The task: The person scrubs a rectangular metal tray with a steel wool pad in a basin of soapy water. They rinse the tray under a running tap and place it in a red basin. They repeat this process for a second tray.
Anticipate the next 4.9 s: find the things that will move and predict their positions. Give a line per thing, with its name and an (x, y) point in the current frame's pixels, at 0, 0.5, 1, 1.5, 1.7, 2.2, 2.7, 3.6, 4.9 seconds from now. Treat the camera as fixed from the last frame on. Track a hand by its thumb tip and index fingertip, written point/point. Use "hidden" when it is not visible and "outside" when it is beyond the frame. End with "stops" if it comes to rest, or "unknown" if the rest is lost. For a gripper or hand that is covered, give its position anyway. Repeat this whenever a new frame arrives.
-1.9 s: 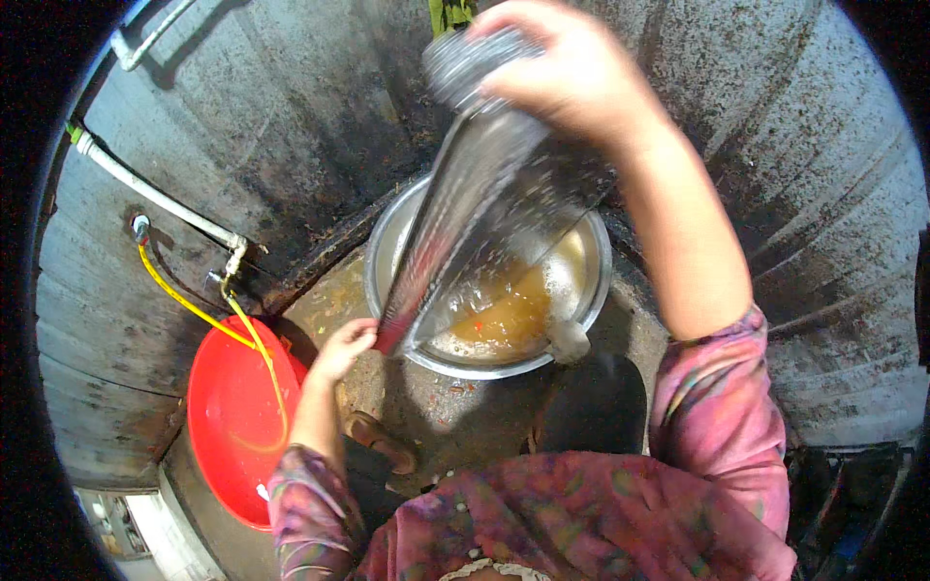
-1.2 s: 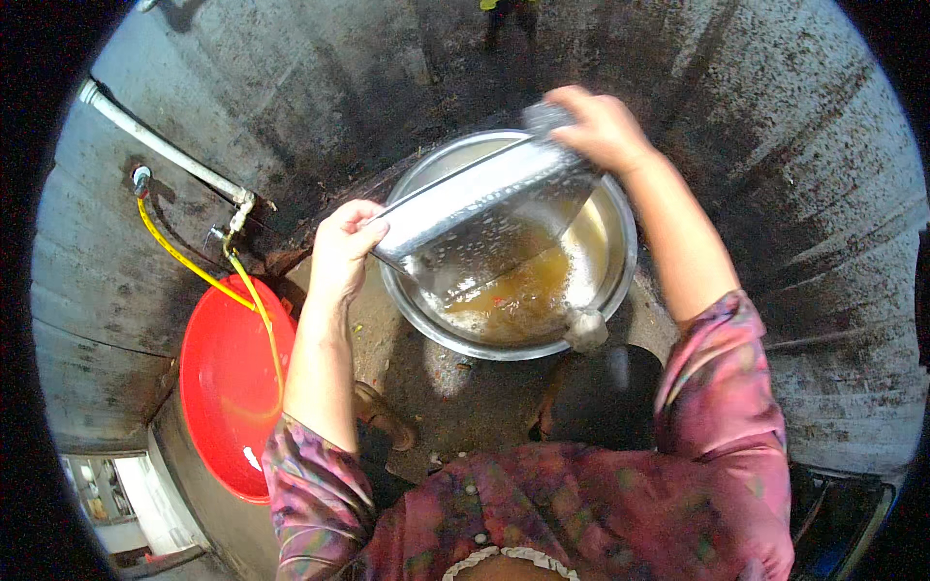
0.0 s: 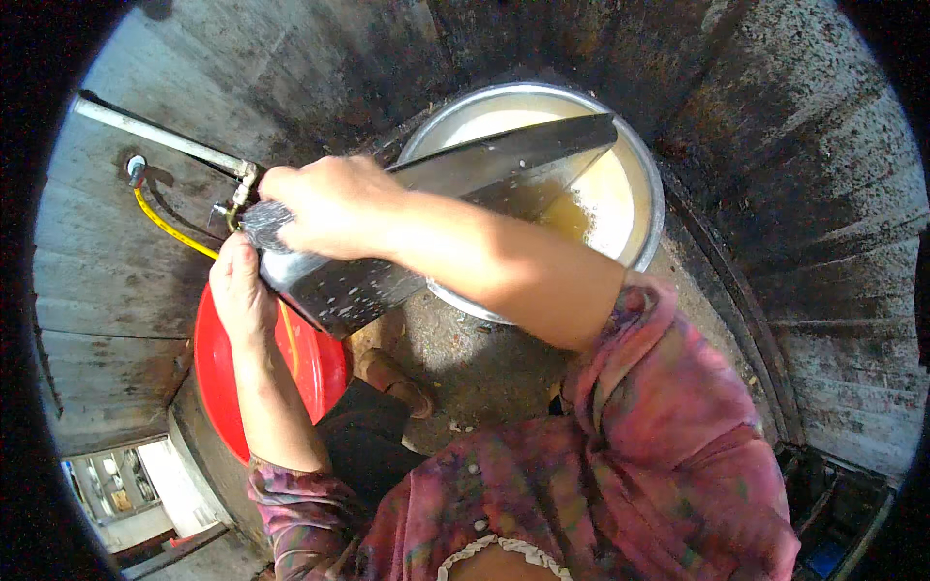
large rectangular metal tray: (421, 211) (385, 236) (383, 232) (404, 222) (410, 216) (496, 104) (483, 196) (340, 193) (388, 243)
steel wool pad: (266, 224) (421, 131) (369, 147) (579, 80) (575, 157) outside (358, 212) (313, 288) (321, 277)
left hand: (236, 234)/(255, 230) (191, 297)/(205, 286) (202, 319)/(218, 310) (191, 320)/(205, 303) (196, 326)/(210, 309) (291, 273)/(310, 266) (345, 266)/(335, 232) (288, 271)/(295, 255) (295, 309)/(303, 303)
right hand: (301, 219)/(290, 184) (443, 142)/(431, 111) (391, 152)/(379, 122) (572, 72)/(561, 55) (572, 104)/(563, 95) outside (385, 208)/(368, 172) (328, 302)/(306, 262) (341, 285)/(338, 263)

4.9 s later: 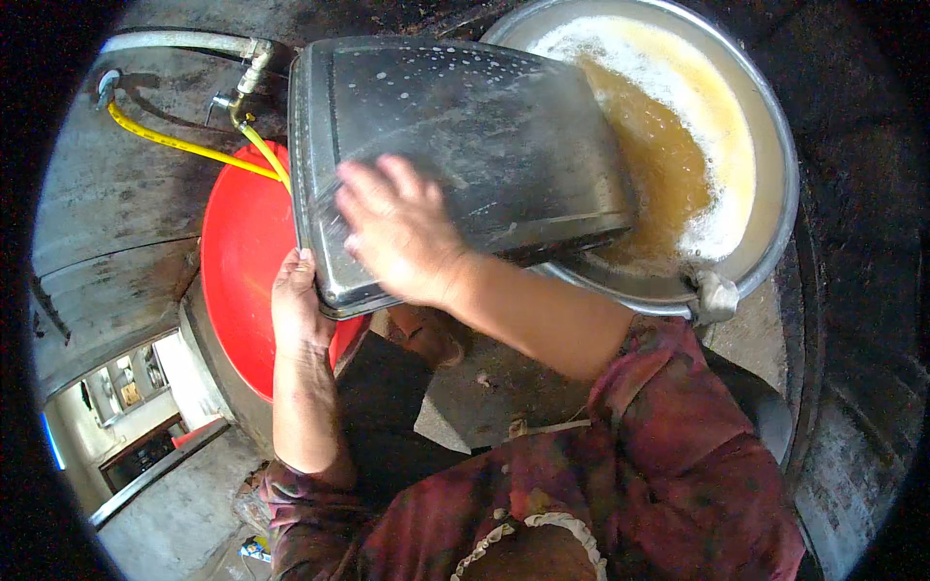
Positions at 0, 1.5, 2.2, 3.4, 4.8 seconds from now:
large rectangular metal tray: (458, 160) (464, 178) (447, 182) (449, 190) (471, 193)
steel wool pad: (346, 208) (435, 123) (630, 173) (542, 81) (346, 91)
left hand: (304, 247)/(318, 236) (318, 262)/(333, 253) (318, 274)/(331, 267) (326, 283)/(337, 271) (339, 285)/(350, 282)
right hand: (376, 223)/(375, 187) (434, 128)/(437, 110) (632, 166)/(634, 162) (532, 88)/(527, 72) (385, 111)/(362, 95)

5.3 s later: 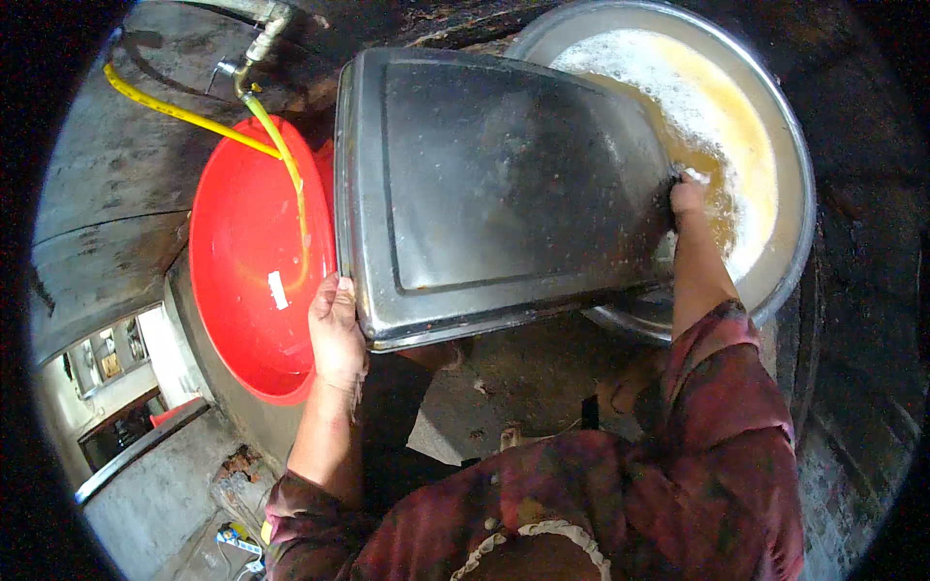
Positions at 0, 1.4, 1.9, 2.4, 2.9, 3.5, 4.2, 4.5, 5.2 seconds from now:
large rectangular metal tray: (501, 189) (763, 281) (777, 292) (679, 283) (590, 222) (547, 184) (619, 201) (892, 244) (657, 243)
steel wool pad: (680, 179) hidden hidden outside (832, 110) (789, 44) hidden hidden (407, 43)
left hand: (348, 274)/(361, 271) (494, 339)/(473, 316) (472, 365)/(458, 345) (395, 197)/(429, 163) (228, 223)/(252, 188) (197, 241)/(215, 198) (201, 207)/(221, 171) (238, 151)/(289, 116) (465, 215)/(534, 214)

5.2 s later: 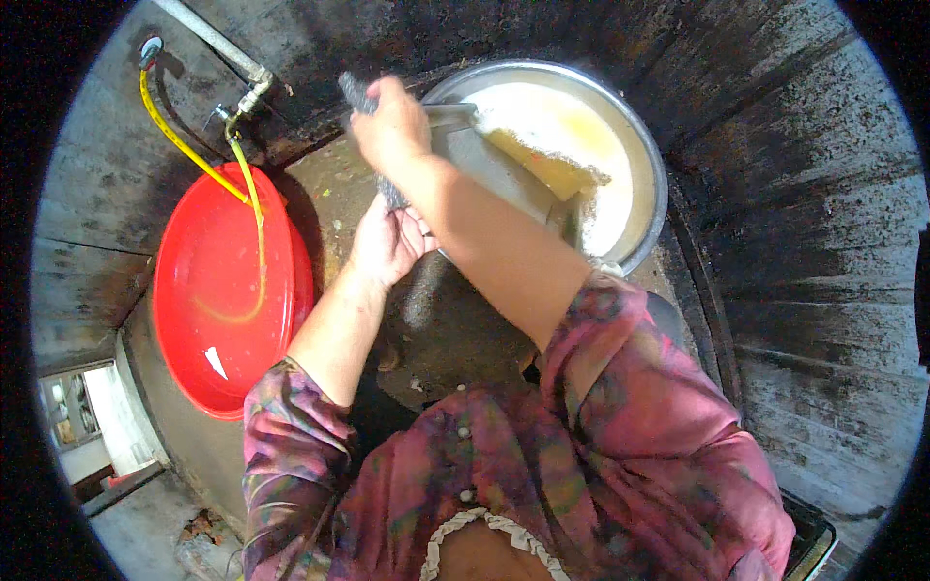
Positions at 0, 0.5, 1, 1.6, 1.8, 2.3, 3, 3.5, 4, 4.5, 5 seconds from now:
large rectangular metal tray: (487, 182) (469, 208) (423, 202) (411, 209) (422, 203) (413, 207) (422, 207) (413, 205) (400, 205) (391, 182) (545, 141)
steel wool pad: (360, 102) (545, 183) (528, 202) (385, 145) (337, 215) (549, 193) (427, 265) (468, 188) (523, 201) (524, 239) (695, 101)
left hand: (385, 182)/(420, 182) (443, 258)/(411, 235) (347, 242)/(335, 204) (342, 258)/(325, 215) (340, 262)/(324, 219) (339, 252)/(324, 216) (336, 253)/(327, 221) (332, 250)/(324, 208) (328, 249)/(319, 208) (313, 215)/(300, 172) (405, 154)/(437, 122)
right hand: (359, 117)/(375, 91) (524, 189)/(537, 186) (534, 213)/(534, 198) (391, 164)/(390, 149) (344, 230)/(340, 213) (542, 208)/(546, 194) (446, 266)/(429, 265) (463, 223)/(458, 206) (514, 208)/(514, 195) (541, 244)/(527, 242) (695, 110)/(696, 95)

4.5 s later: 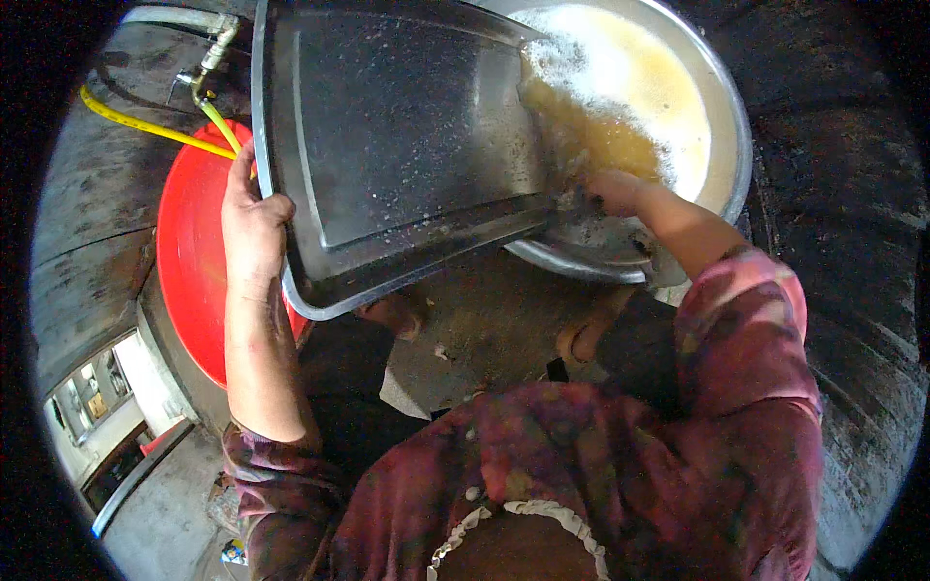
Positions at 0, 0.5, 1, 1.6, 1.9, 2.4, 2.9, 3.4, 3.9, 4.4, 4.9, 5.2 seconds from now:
large rectangular metal tray: (400, 138) (610, 70) (442, 184) (444, 214) (444, 208) (452, 229) (448, 233) (451, 219) (446, 222) (425, 211) (425, 218) (414, 224)
steel wool pad: (581, 196) (828, 90) (544, 212) (564, 148) (327, 260) (403, 147) (521, 82) (316, 293) (575, 111) (542, 108) (410, 102) (531, 88)
left hand: (288, 202)/(267, 142) (381, 144)/(444, 72) (285, 182)/(296, 141) (311, 293)/(332, 278) (314, 301)/(330, 288) (310, 306)/(327, 298) (310, 303)/(325, 298) (308, 302)/(323, 292) (301, 296)/(316, 289) (289, 297)/(303, 286) (288, 310)/(300, 299) (284, 301)/(298, 292)
right hand: (601, 206)/(584, 199) (829, 102)/(829, 82) (574, 251)/(555, 195) (540, 159)/(542, 153) (348, 264)/(341, 251) (392, 167)/(401, 164) (502, 91)/(511, 86) (337, 308)/(317, 296) (552, 120)/(562, 118) (541, 119)/(544, 112) (421, 121)/(414, 110) (537, 92)/(545, 89)

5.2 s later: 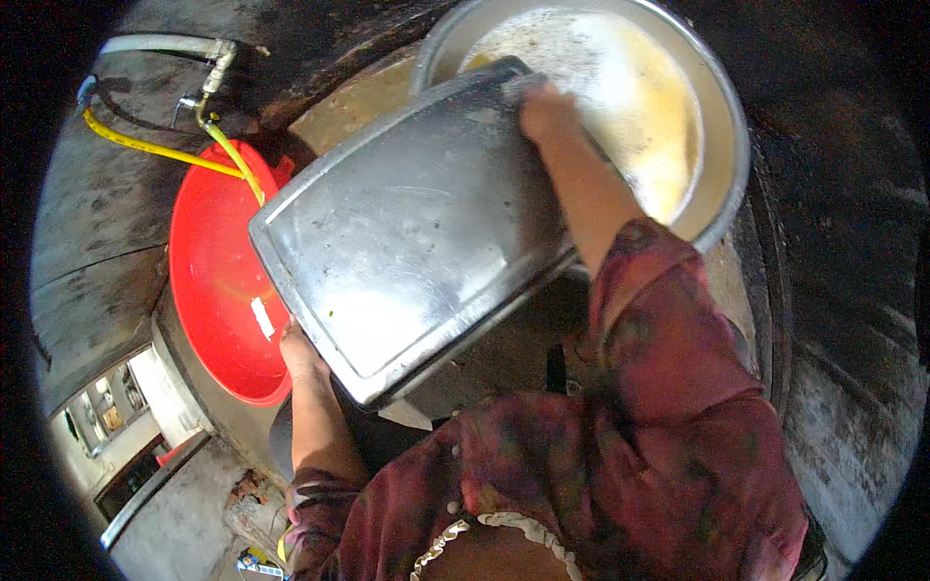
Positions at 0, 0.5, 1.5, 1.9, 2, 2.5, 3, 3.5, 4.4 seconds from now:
large rectangular metal tray: (424, 229) (429, 221) (416, 285) (352, 521) (296, 523) (174, 457) (261, 350) (249, 367) (249, 367)
steel wool pad: (532, 92) (624, 174) (617, 242) (615, 215) (604, 222) (603, 210) (615, 213) (589, 215) (574, 223)
shiny rectangular metal tray: hidden hidden hidden hidden hidden (401, 538) (401, 538) (401, 538) (429, 511)
left hand: (297, 306)/(311, 297) (290, 300)/(301, 291) (353, 562)/(320, 549) (251, 580)/(217, 574) outside (128, 537)/(104, 509) (253, 394)/(248, 376) (362, 457)/(352, 452) (489, 449)/(489, 453)
right hand: (537, 95)/(545, 92) (598, 185)/(601, 185) (612, 230)/(594, 213) (625, 208)/(606, 192) (621, 211)/(603, 198) (604, 201)/(587, 195) (615, 203)/(602, 195) (589, 205)/(576, 200) (582, 206)/(578, 207)

